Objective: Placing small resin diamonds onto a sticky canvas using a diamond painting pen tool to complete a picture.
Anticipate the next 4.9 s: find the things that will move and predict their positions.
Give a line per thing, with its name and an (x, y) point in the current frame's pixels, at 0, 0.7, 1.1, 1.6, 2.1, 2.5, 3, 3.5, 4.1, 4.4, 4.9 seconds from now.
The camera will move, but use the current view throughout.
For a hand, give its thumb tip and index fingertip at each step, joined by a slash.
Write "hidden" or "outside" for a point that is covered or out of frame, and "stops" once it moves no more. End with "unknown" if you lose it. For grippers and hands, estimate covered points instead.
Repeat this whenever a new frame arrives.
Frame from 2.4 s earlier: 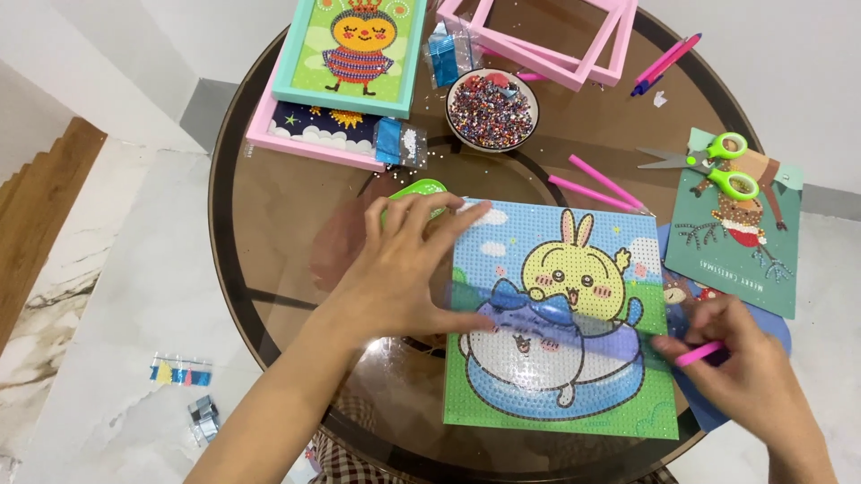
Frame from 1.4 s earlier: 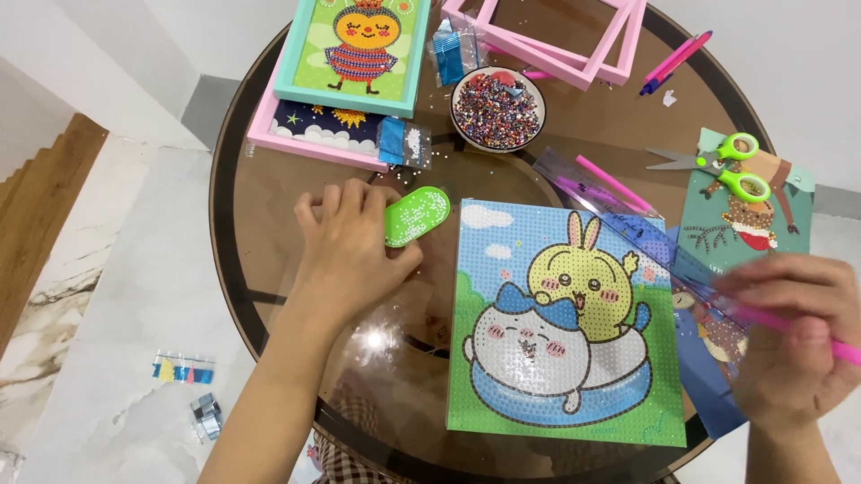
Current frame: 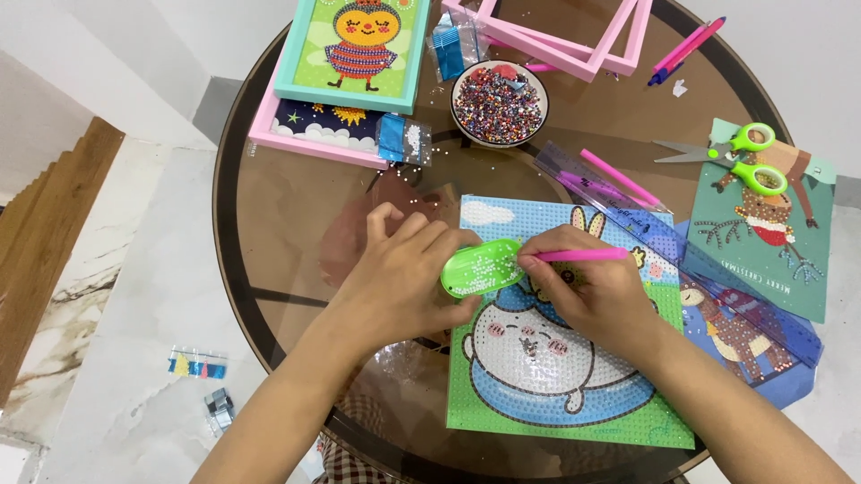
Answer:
green bead tray: (483, 268) (479, 262) (475, 257) (477, 256) (477, 256) (476, 256) (402, 209) (402, 208) (405, 210) (405, 210) (410, 216)
pink diamond painting pen: (576, 255) (596, 258) (596, 315) (558, 349) (550, 350) (550, 344) (814, 320) (772, 304) (744, 443) (831, 361) (827, 326)
translucent blue ruler: (679, 253) (679, 253) (679, 253) (679, 253) (679, 253) (679, 253) (679, 253) (669, 241) (601, 374) (712, 257) (727, 235)
left hand: (476, 305)/(471, 246) (477, 296)/(467, 238) (471, 290)/(461, 235) (474, 291)/(463, 237) (472, 291)/(462, 236) (473, 291)/(464, 234) (406, 231)/(380, 194) (418, 222)/(385, 168) (418, 218)/(386, 150) (424, 240)/(396, 171) (416, 238)/(386, 190)
right hand: (524, 264)/(522, 254) (538, 268)/(533, 258) (533, 336)/(521, 332) (513, 362)/(502, 354) (507, 359)/(494, 352) (504, 363)/(494, 353) (743, 282)/(700, 282) (712, 306)/(743, 299) (700, 423)/(703, 438) (766, 353)/(793, 347) (773, 300)/(800, 295)

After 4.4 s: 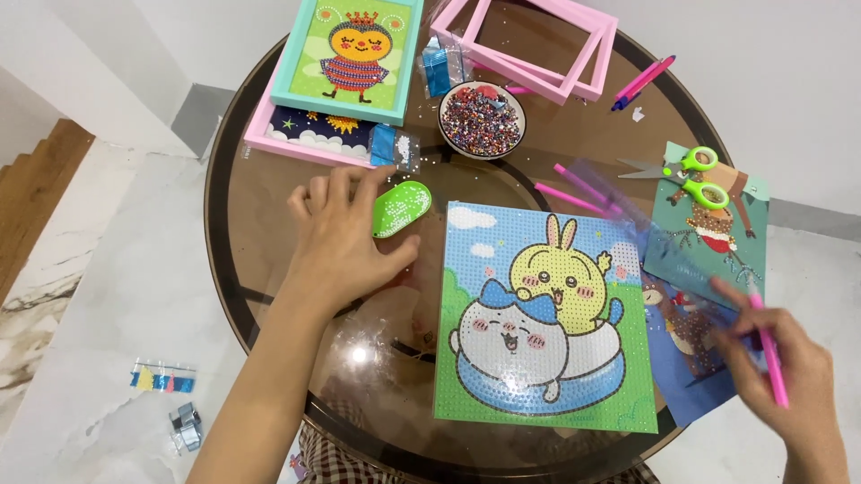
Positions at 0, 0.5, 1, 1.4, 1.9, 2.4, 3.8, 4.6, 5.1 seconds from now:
green bead tray: (400, 208) (401, 216) (445, 240) (462, 252) (474, 275) (472, 273) (460, 250) (460, 246) (417, 218)
pink diamond painting pen: (767, 346) (761, 313) (623, 236) (609, 245) (547, 278) (542, 279) (532, 321) (529, 306) outside
translucent blue ruler: (669, 258) (680, 237) (693, 255) stops
left hand: (416, 237)/(390, 173) (407, 237)/(379, 192) (448, 270)/(441, 223) (457, 287)/(457, 232) (468, 302)/(471, 252) (467, 299)/(467, 252) (460, 278)/(451, 228) (448, 276)/(449, 227) (414, 240)/(392, 200)
right hand: (715, 341)/(736, 335) (719, 293)/(740, 287) (599, 221)/(599, 213) (571, 245)/(561, 235) (505, 280)/(499, 280) (504, 279)/(498, 280) (494, 336)/(488, 334) (493, 324)/(488, 324) (833, 232)/(783, 225)

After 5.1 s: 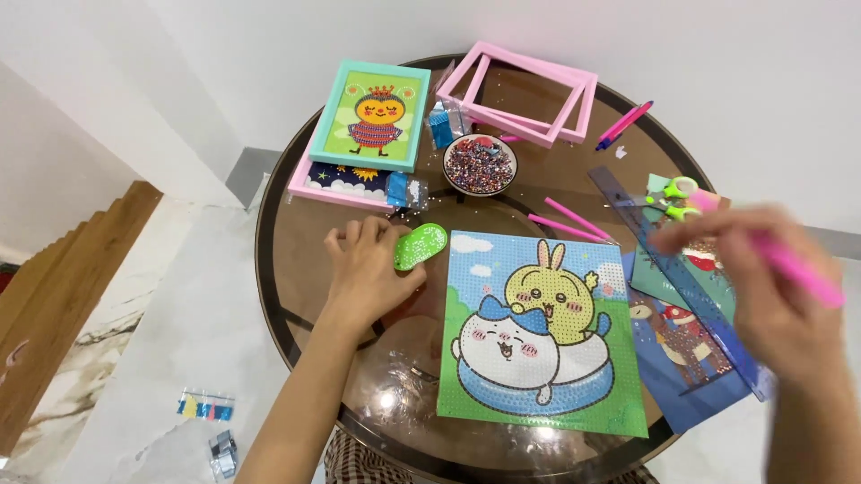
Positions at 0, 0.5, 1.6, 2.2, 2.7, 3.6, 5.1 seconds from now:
green bead tray: (420, 246) (420, 243) (420, 243) (417, 242) (455, 258) (466, 271) (461, 263)
pink diamond painting pen: (791, 266) (755, 329) (662, 327) (707, 279) (544, 273) (525, 268) (515, 312)
translucent blue ruler: (677, 274) (672, 281) (550, 342) (639, 246) (653, 257) stops
left hand: (420, 266)/(402, 234) (423, 255)/(408, 206) (465, 301)/(459, 230) (422, 266)/(403, 230) (446, 294)/(446, 243) (460, 300)/(463, 254) (454, 288)/(452, 247)
right hand: (724, 237)/(692, 234) (706, 349)/(738, 338) (609, 342)/(652, 337) (680, 262)/(711, 272) (522, 261)/(511, 244) (495, 274)/(484, 271) (484, 324)/(470, 325)

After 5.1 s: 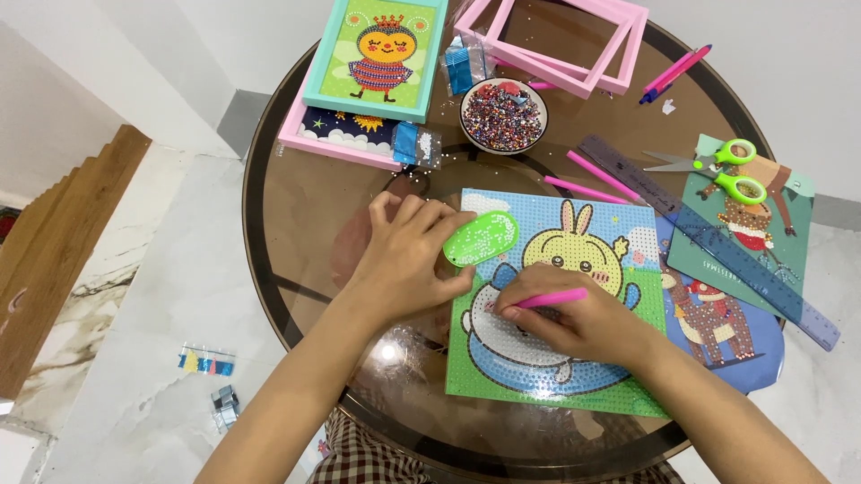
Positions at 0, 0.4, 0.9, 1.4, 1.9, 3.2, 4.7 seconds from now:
green bead tray: (480, 238) (480, 238) (480, 237) (453, 209) (419, 203) (425, 193) (463, 232)
pink diamond painting pen: (543, 300) (540, 308) (534, 309) (630, 257) (777, 279) (728, 317) (550, 238)
translucent blue ruler: (708, 239) (708, 239) (708, 239) (708, 239) (691, 233) (589, 277) (698, 219)
left hand: (471, 266)/(470, 218) (473, 265)/(470, 218) (471, 265)/(470, 218) (447, 240)/(438, 192) (425, 228)/(398, 178) (464, 255)/(448, 172) (462, 256)/(450, 213)
right hand: (506, 312)/(490, 312) (496, 319)/(475, 316) (491, 320)/(472, 318) (572, 264)/(553, 264) (733, 287)/(759, 271) (660, 291)/(708, 298) (520, 234)/(516, 232)

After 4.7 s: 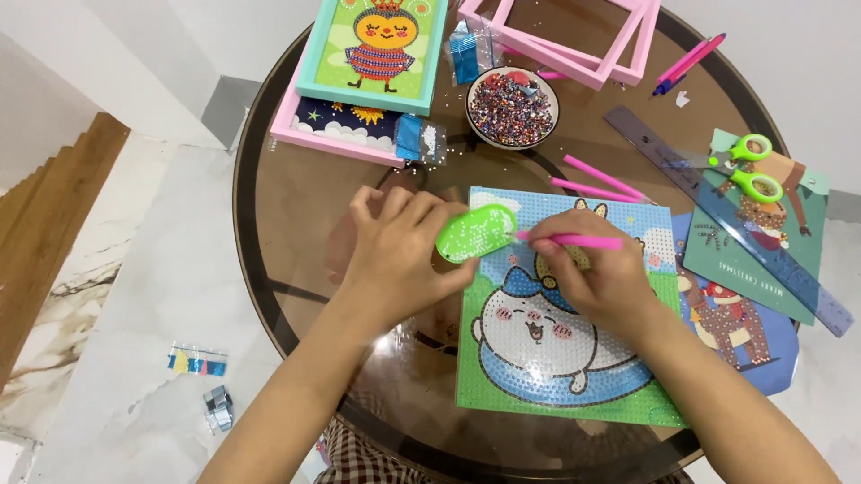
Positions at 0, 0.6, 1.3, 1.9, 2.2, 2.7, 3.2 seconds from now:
pink diamond painting pen: (570, 241) (556, 239) (579, 259) (537, 322) (536, 320) (539, 318) (655, 262)
right hand: (539, 236)/(534, 234) (526, 235)/(523, 238) (540, 264)/(526, 268) (506, 337)/(502, 339) (503, 335)/(501, 336) (504, 334)/(500, 337) (607, 278)/(583, 282)

